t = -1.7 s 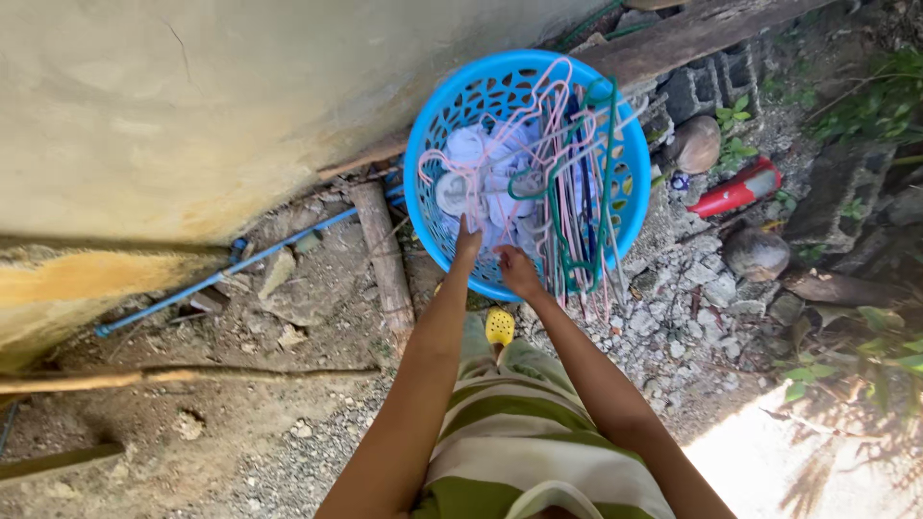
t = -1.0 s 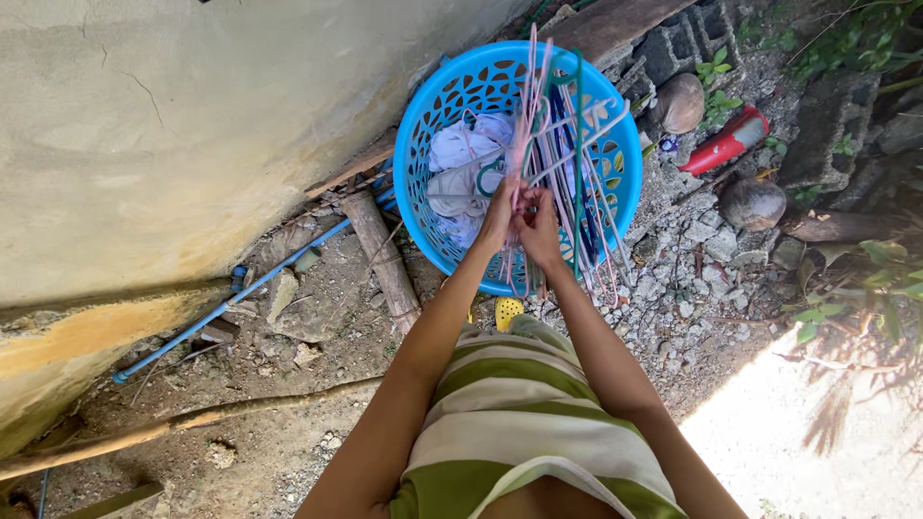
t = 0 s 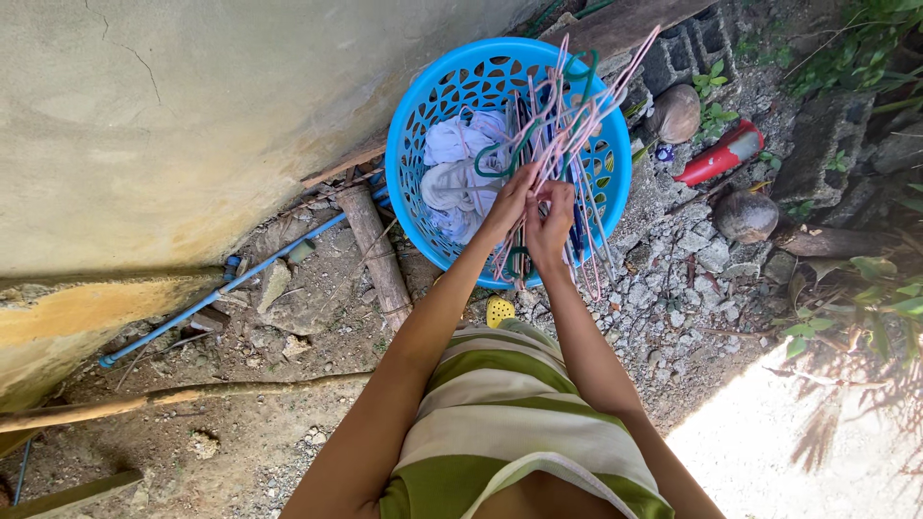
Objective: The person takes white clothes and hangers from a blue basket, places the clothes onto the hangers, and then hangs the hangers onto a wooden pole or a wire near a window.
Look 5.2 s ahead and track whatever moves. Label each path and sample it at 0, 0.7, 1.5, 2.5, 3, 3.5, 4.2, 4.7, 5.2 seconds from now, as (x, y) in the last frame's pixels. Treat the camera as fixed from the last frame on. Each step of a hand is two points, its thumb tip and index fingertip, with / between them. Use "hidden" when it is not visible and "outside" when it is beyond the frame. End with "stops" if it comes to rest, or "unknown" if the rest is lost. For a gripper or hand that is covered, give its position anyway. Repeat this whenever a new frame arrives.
pink hanger: (580, 130) (575, 147) (583, 161) (534, 148) (506, 179) (494, 192) (523, 181) (529, 175) (524, 133)
white T-shirt: (459, 195) (459, 195) (459, 195) (459, 195) (459, 195) (459, 195) (459, 195) (483, 173) (456, 175)
green hanger: (545, 159) (545, 159) (540, 154) (428, 112) (415, 127) (413, 132) (393, 141) stops
pink hanger: (551, 123) (509, 139) (518, 160) (405, 119) (402, 132) (406, 151) (377, 141) stops
white hanger: hidden hidden hidden (439, 131) (436, 122) (437, 136) (423, 115) stops
left hand: (528, 170)/(541, 166) (502, 150)/(503, 136) (537, 203)/(497, 177) (423, 166)/(394, 142) (420, 169)/(394, 148) (405, 167)/(395, 143) (499, 194)/(493, 174) (497, 229)/(481, 215) (461, 165)/(446, 163)
right hand: (530, 191)/(540, 188) (529, 184)/(533, 186) (564, 183)/(560, 185) (548, 165)/(542, 170) (497, 186)/(498, 191) (489, 194)/(487, 202) (538, 189)/(532, 196) (540, 195)/(532, 198) (559, 143)/(550, 158)

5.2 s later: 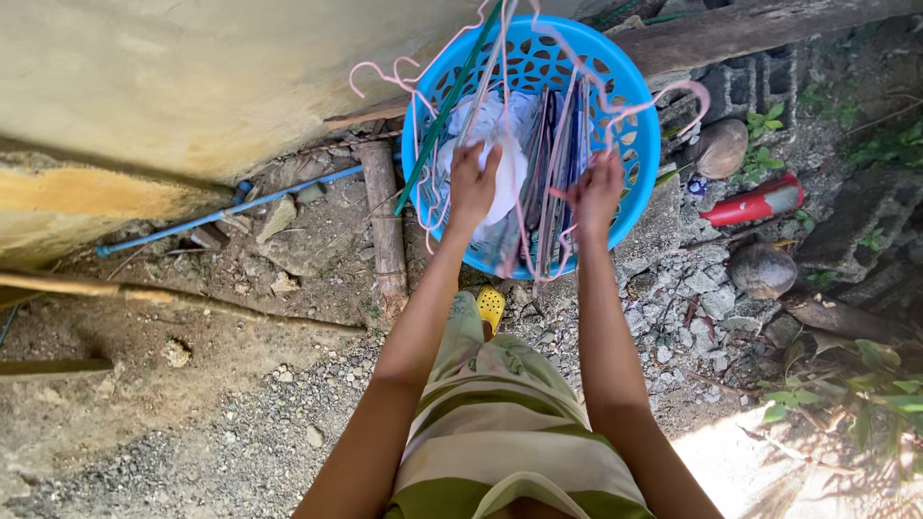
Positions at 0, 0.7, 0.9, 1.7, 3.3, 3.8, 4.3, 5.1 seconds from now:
pink hanger: (570, 137) (575, 129) (587, 146) (585, 150) (563, 127) hidden hidden (540, 98)
white T-shirt: (493, 173) (459, 165) (473, 216) (452, 209) (393, 219) (471, 124) (464, 144) (440, 235)
left hand: (497, 154)/(483, 147) (467, 54)/(485, 53) (484, 127)/(480, 136) (441, 144)/(439, 136) (428, 45)/(446, 24) (463, 130)/(453, 92) (491, 117)/(461, 79) (489, 114)/(490, 95)
right hand: (604, 156)/(590, 169) (506, 184)/(538, 161) (547, 171)/(562, 154) (595, 93)/(620, 81) (517, 120)/(549, 93) unknown

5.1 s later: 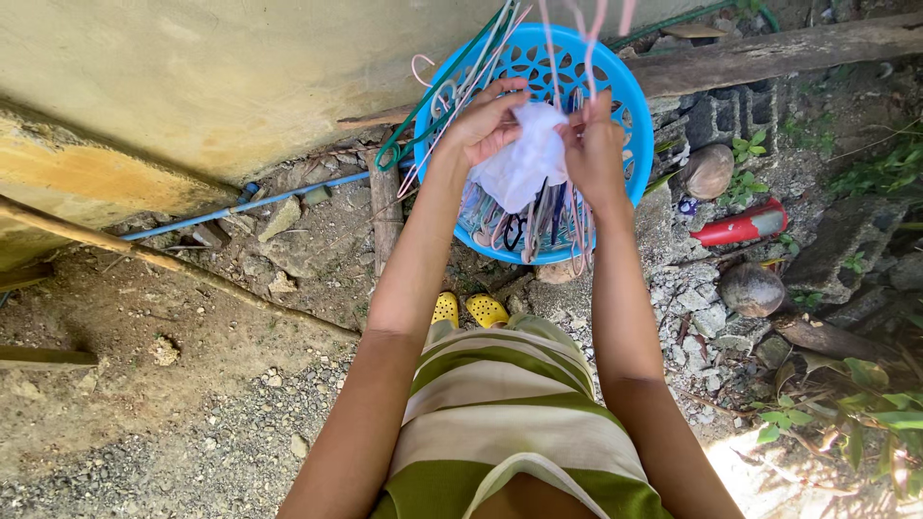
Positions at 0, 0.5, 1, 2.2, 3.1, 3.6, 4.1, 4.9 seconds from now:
pink hanger: (580, 79) (657, 92) (679, 83) (593, 52) (592, 112) (593, 120) (548, 111) (560, 114)
white T-shirt: (522, 156) (559, 152) (538, 136) (490, 162) (482, 141) (492, 149) (478, 142) (457, 146)
left hand: (527, 97)/(526, 82) (504, 168)/(488, 126) (460, 124)/(449, 116) (481, 108)/(498, 87) (417, 103)/(430, 44) (472, 106)/(499, 68) (520, 39)/(511, 73) (473, 4)/(478, 47)
right hand: (558, 127)/(587, 111) (662, 64)/(685, 73) (673, 56)/(699, 58) outside (620, 82)/(621, 106) (592, 91)/(591, 110) (550, 120)/(560, 115) (506, 142)/(527, 123)

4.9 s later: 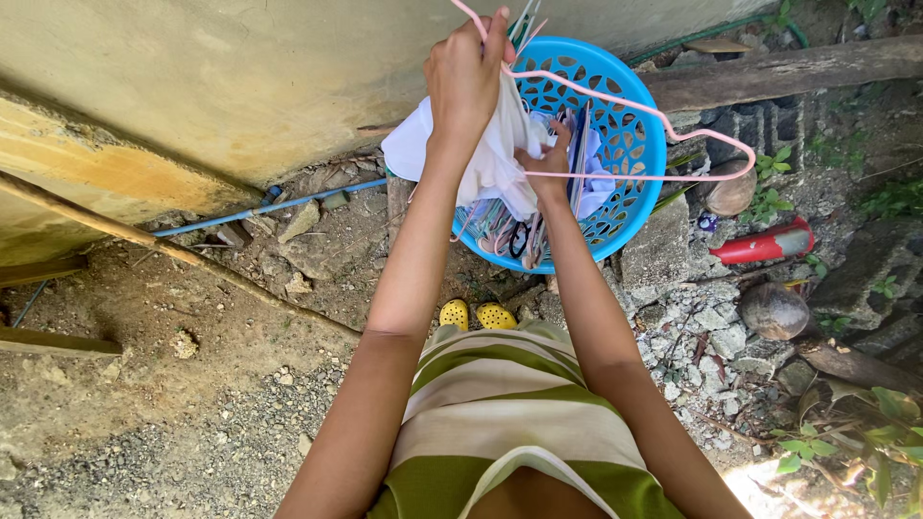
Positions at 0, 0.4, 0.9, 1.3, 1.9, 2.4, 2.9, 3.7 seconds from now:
pink hanger: (577, 123) (504, 100) (511, 91) (478, 90) (515, 76) (474, 72) (457, 73) (506, 85)
white T-shirt: (476, 151) (510, 129) (517, 129) (478, 132) (536, 138) (511, 128) (509, 135) (513, 137)
left hand: (496, 14)/(499, 56) (462, 36)/(425, 53) (496, 37)/(474, 53) (478, 29)/(457, 50) (560, 82)/(540, 43) (505, 53)/(475, 56) (443, 1)/(449, 56) (487, 12)/(489, 55)
right hand: (525, 150)/(546, 133) (651, 100)/(636, 92) (607, 61)/(608, 56) (546, 107)/(550, 80) (556, 77)/(559, 67) (634, 99)/(637, 89) (682, 49)/(674, 57) (637, 108)/(664, 53)

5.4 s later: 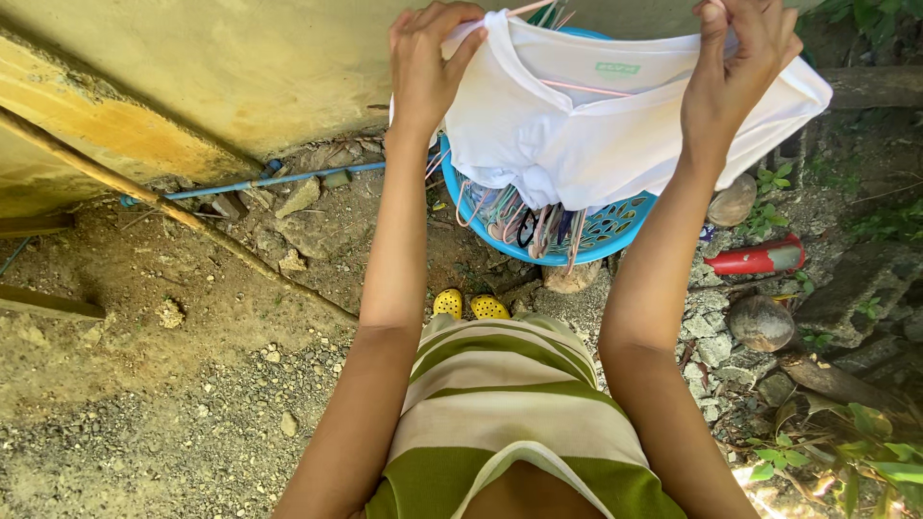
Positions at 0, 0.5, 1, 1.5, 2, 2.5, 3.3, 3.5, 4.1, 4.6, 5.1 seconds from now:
pink hanger: (606, 58) (617, 53) (626, 49) (677, 56) (738, 65) (751, 128) (691, 188) (700, 189) stops
white T-shirt: (598, 115) (611, 103) (623, 92) (696, 123) (704, 138) (660, 157) (632, 162) (643, 161) stops
green hanger: (498, 93) (498, 93) (498, 93) (498, 93) (498, 93) (498, 93) (498, 93) (498, 93) (536, 73) (466, 58) (488, 51)

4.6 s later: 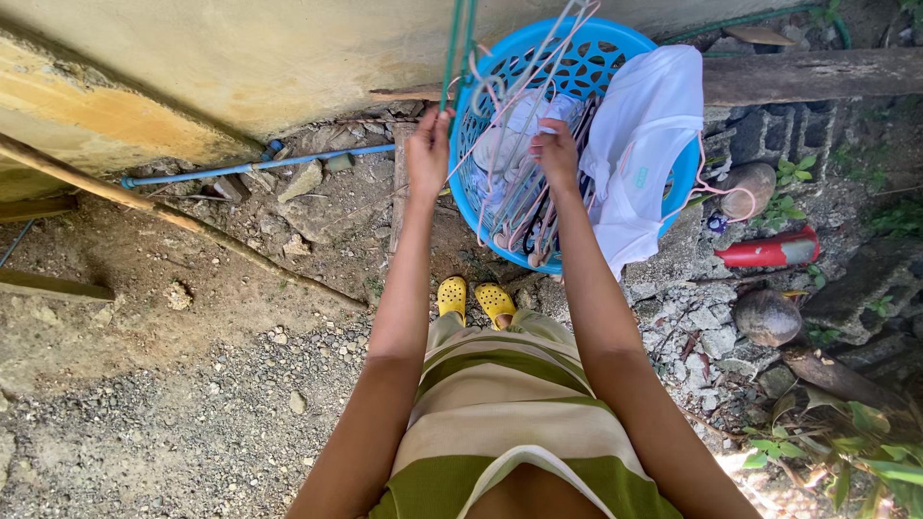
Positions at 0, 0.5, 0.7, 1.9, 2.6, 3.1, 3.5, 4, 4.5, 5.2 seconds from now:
green hanger: (459, 55) (480, 51) (475, 36) (640, 129) (672, 156) (662, 138) (656, 127) (654, 131) (637, 143) (619, 145)
white hanger: (526, 94) (536, 81) (528, 69) (550, 74) stops
crumpled white garment: (522, 144) (522, 144) (522, 144) (522, 144) (522, 144) (522, 144) (541, 126) (533, 128) (546, 127) (564, 113)
left hand: (443, 114)/(453, 112) (447, 149)/(452, 144) (447, 122)/(448, 116) (584, 89)/(566, 89) (589, 197)/(582, 196) (598, 131)/(599, 119) (587, 110)/(594, 100) (570, 134)/(570, 129) (581, 102)/(573, 100) (599, 119)/(595, 113)
right hand: (545, 137)/(546, 126) (472, 120)/(480, 87) (474, 101)/(485, 83) (668, 117)/(631, 83) (662, 161)/(651, 144) (635, 146)/(627, 132) (642, 116)/(635, 104) (641, 120)/(634, 110) (621, 138)/(612, 128) (596, 139)/(611, 122)

